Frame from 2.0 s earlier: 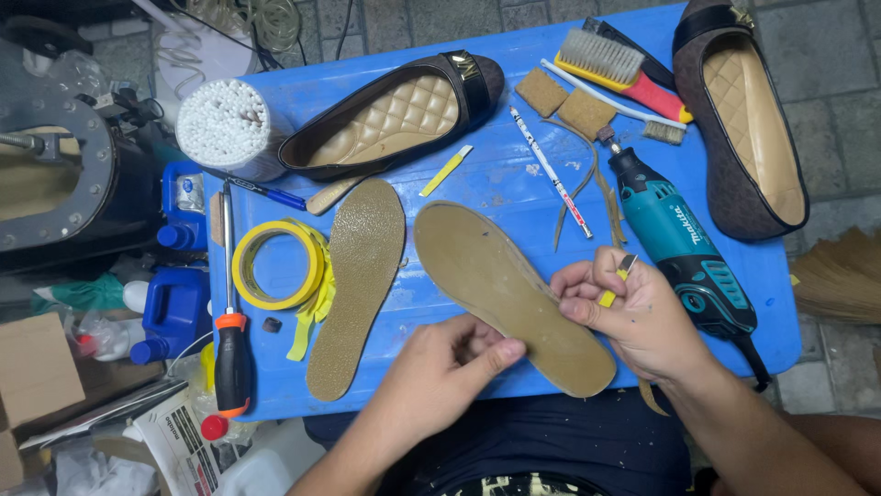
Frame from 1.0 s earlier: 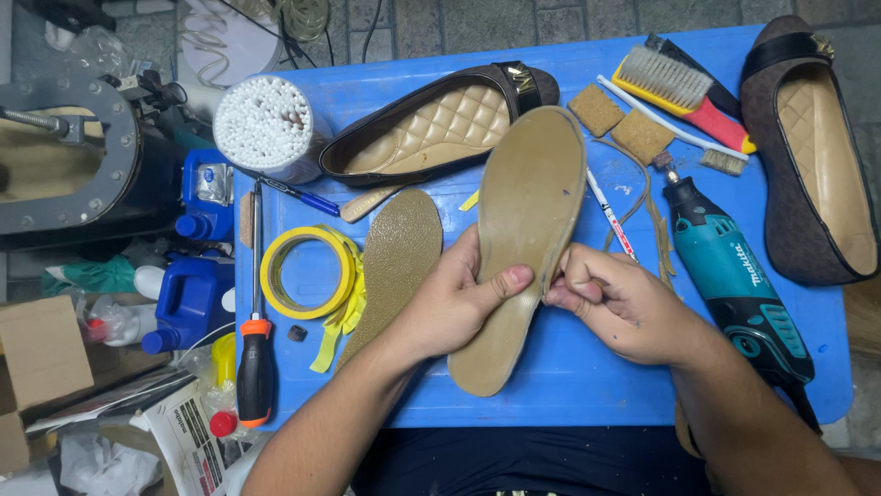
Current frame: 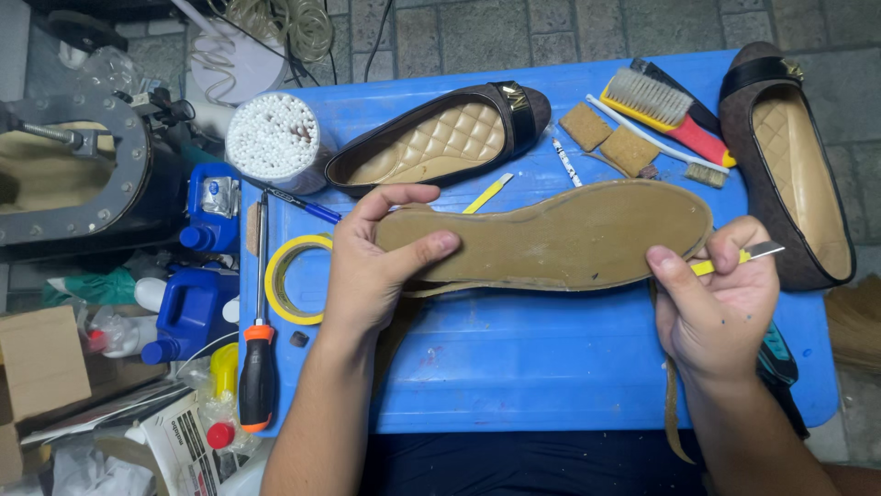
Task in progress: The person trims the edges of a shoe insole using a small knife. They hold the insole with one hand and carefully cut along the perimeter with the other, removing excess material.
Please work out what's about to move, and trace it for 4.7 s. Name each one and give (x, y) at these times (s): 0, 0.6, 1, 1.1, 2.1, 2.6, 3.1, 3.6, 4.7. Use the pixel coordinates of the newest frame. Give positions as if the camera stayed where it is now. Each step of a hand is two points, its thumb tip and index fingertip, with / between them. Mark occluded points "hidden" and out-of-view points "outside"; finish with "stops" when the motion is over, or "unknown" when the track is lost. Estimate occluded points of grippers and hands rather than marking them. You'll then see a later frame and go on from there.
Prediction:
smooth tan insole: (544, 244) (506, 302) (534, 332) (532, 331) (540, 334) (539, 332) (540, 333) (537, 333) (541, 317)
small yellow knife with dark blade: (732, 258) (681, 331) (578, 231) (562, 229) (515, 226) (514, 226) (518, 231) (521, 233) (513, 221)
left hand: (453, 242)/(434, 198) (469, 243)/(468, 237) (508, 274)/(491, 219) (511, 274)/(490, 218) (516, 275)/(489, 224) (513, 272)/(489, 226) (513, 270)/(487, 228) (509, 294)/(495, 217) (506, 296)/(489, 226)
right hand: (657, 255)/(715, 273) (632, 359)/(679, 343) (575, 246)/(568, 238) (554, 237)/(560, 222) (524, 233)/(523, 229) (521, 240)/(526, 235) (524, 240)/(526, 238) (527, 242)/(530, 238) (520, 233)/(518, 226)

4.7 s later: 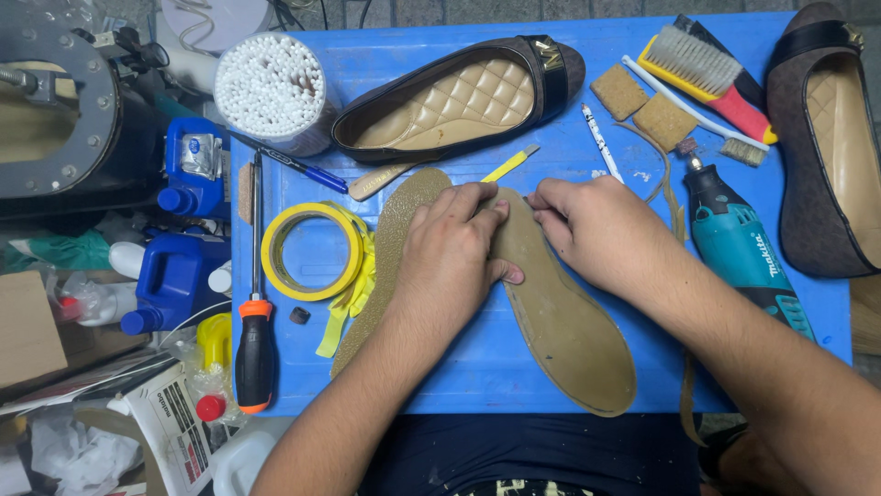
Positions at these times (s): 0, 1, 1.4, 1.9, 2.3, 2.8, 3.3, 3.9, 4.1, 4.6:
small yellow knife with dark blade: (529, 201) (532, 193) (536, 199) (540, 204) (542, 209) (546, 215) (549, 223) (552, 228) (554, 231) (558, 239)
right hand: (537, 214)/(533, 206) (542, 210)/(535, 198) (544, 214)/(539, 204) (549, 222)/(546, 215) (551, 228)/(548, 219) (555, 236)/(552, 227) (558, 244)/(554, 234) (561, 252)/(557, 242) (565, 256)/(561, 246) (566, 264)/(562, 252)

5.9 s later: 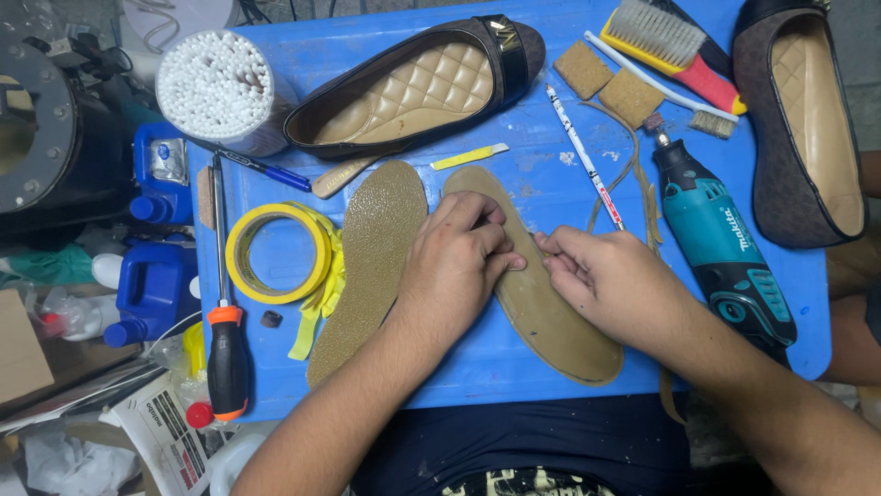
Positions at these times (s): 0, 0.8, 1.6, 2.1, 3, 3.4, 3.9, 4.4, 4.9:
smooth tan insole: (534, 282) (532, 284) (537, 281) (539, 281) (541, 283) (544, 290) (555, 273) stops
small yellow knife with dark blade: (537, 237) (540, 246) (548, 255) (557, 261) (565, 267) (565, 271) (568, 240) (572, 247) (578, 250)
left hand: (521, 267)/(501, 249) (522, 266)/(499, 249) (522, 263)/(500, 246) (523, 264)/(501, 247) (523, 266)/(501, 249) (505, 359)/(558, 240) (524, 325)/(550, 256) (522, 326)/(543, 258) (521, 325)/(542, 257)
right hand: (547, 267)/(544, 252) (553, 277)/(546, 258) (566, 289)/(548, 264) (575, 292)/(558, 271) (595, 299)/(570, 277) (595, 302)/(575, 273) (593, 268)/(574, 246) (593, 273)/(584, 259) (600, 274)/(584, 258)

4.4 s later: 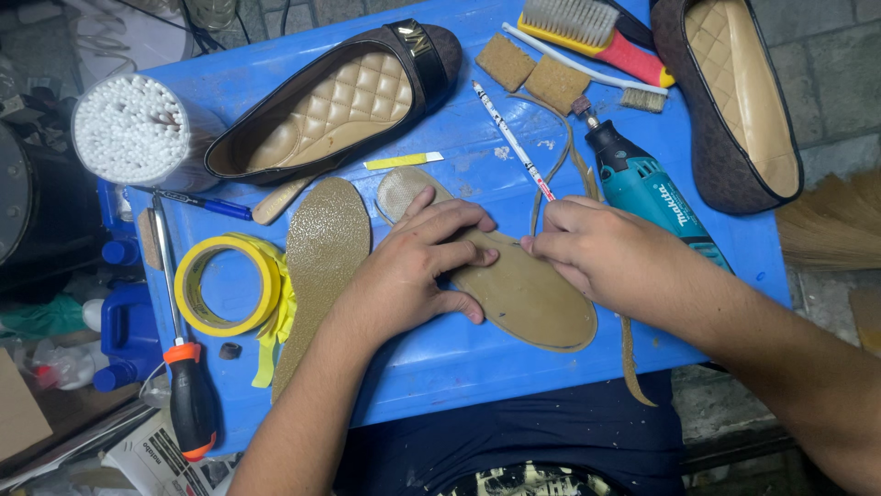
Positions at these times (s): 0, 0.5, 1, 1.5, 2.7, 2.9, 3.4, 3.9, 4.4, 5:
smooth tan insole: (504, 273) (503, 272) (501, 271) (500, 272) (501, 275) (506, 285) (454, 303) (455, 297) stops
small yellow knife with dark blade: (522, 242) (529, 245) (535, 245) (542, 249) (550, 253) (549, 256) (484, 259) (482, 255) (495, 256) (511, 258)
left hand: (476, 328)/(489, 257) (476, 326)/(489, 256) (476, 325)/(489, 255) (476, 323)/(489, 254) (477, 323)/(507, 234) (491, 333)/(504, 250) (434, 346)/(441, 272) (463, 346)/(450, 281) stops
right hand: (545, 267)/(535, 254) (553, 267)/(537, 253) (555, 270)/(536, 254) (560, 273)/(548, 259) (565, 275)/(561, 262) (562, 276)/(562, 261) (502, 270)/(498, 264) (514, 269)/(488, 257) (525, 271)/(500, 259) (533, 278)/(514, 262)

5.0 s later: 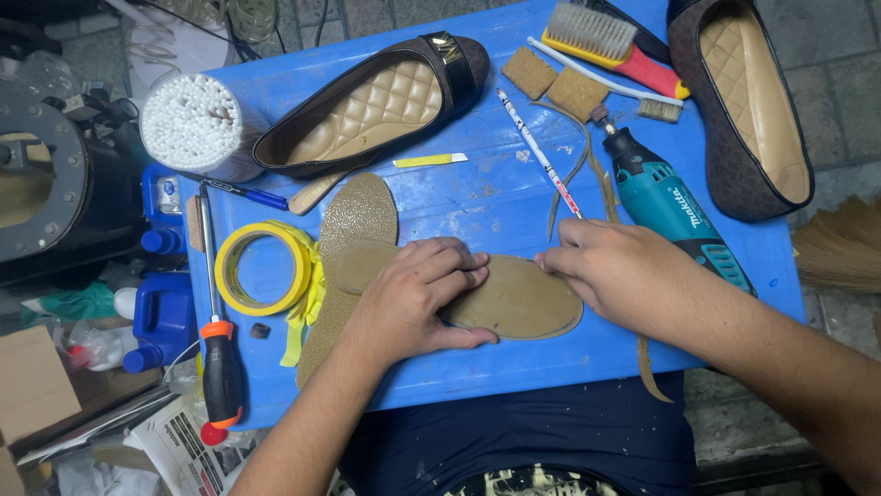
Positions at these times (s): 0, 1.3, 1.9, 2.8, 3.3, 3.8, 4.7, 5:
smooth tan insole: (485, 293) (480, 277) (481, 277) (477, 267) (476, 268) (475, 272) (480, 272) (490, 268)
small yellow knife with dark blade: (537, 260) (540, 235) (553, 242) (551, 226) (561, 233) (532, 216) (553, 228) (549, 222)
left hand: (489, 340)/(482, 276) (512, 322)/(498, 261) (513, 321)/(497, 262) (515, 309)/(501, 242) (515, 309)/(501, 241) (513, 300)/(504, 234) (516, 303)/(504, 236) (521, 301)/(503, 234)
right hand: (559, 281)/(540, 264) (563, 255)/(545, 239) (574, 261)/(552, 244) (572, 246)/(556, 234) (584, 252)/(567, 241) (557, 233)/(542, 223) (574, 248)/(558, 235) (568, 240)/(557, 227)

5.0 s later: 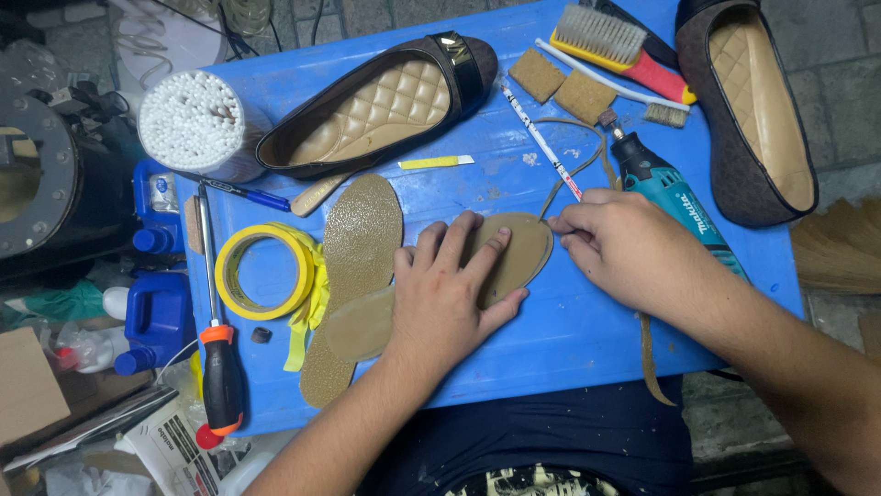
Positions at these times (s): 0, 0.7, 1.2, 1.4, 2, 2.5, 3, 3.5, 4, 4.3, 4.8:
smooth tan insole: (489, 269) (484, 251) (488, 256) (518, 255) (520, 255) (506, 323) (506, 326) (508, 331) (507, 330) (488, 298) (419, 285)
small yellow knife with dark blade: (548, 222) (545, 220) (533, 212) (527, 210) (536, 216) (518, 198) (526, 204) (531, 211) (535, 218) (549, 230) (574, 219)
left hand: (520, 301)/(502, 235) (528, 290)/(514, 227) (533, 283)/(505, 223) (536, 288)/(502, 221) (536, 288)/(500, 222) (527, 288)/(498, 220) (528, 288)/(495, 223) (529, 289)/(494, 224) (531, 288)/(493, 222) (517, 291)/(447, 194) (422, 232)/(412, 218)
right hand: (567, 240)/(556, 228) (563, 242)/(553, 225) (554, 231)/(543, 218) (550, 227)/(539, 215) (556, 239)/(545, 221) (537, 211)/(529, 201) (545, 219)/(535, 208) (552, 230)/(539, 211) (544, 243)/(540, 216) (558, 250)/(552, 230) (590, 229)/(584, 212)

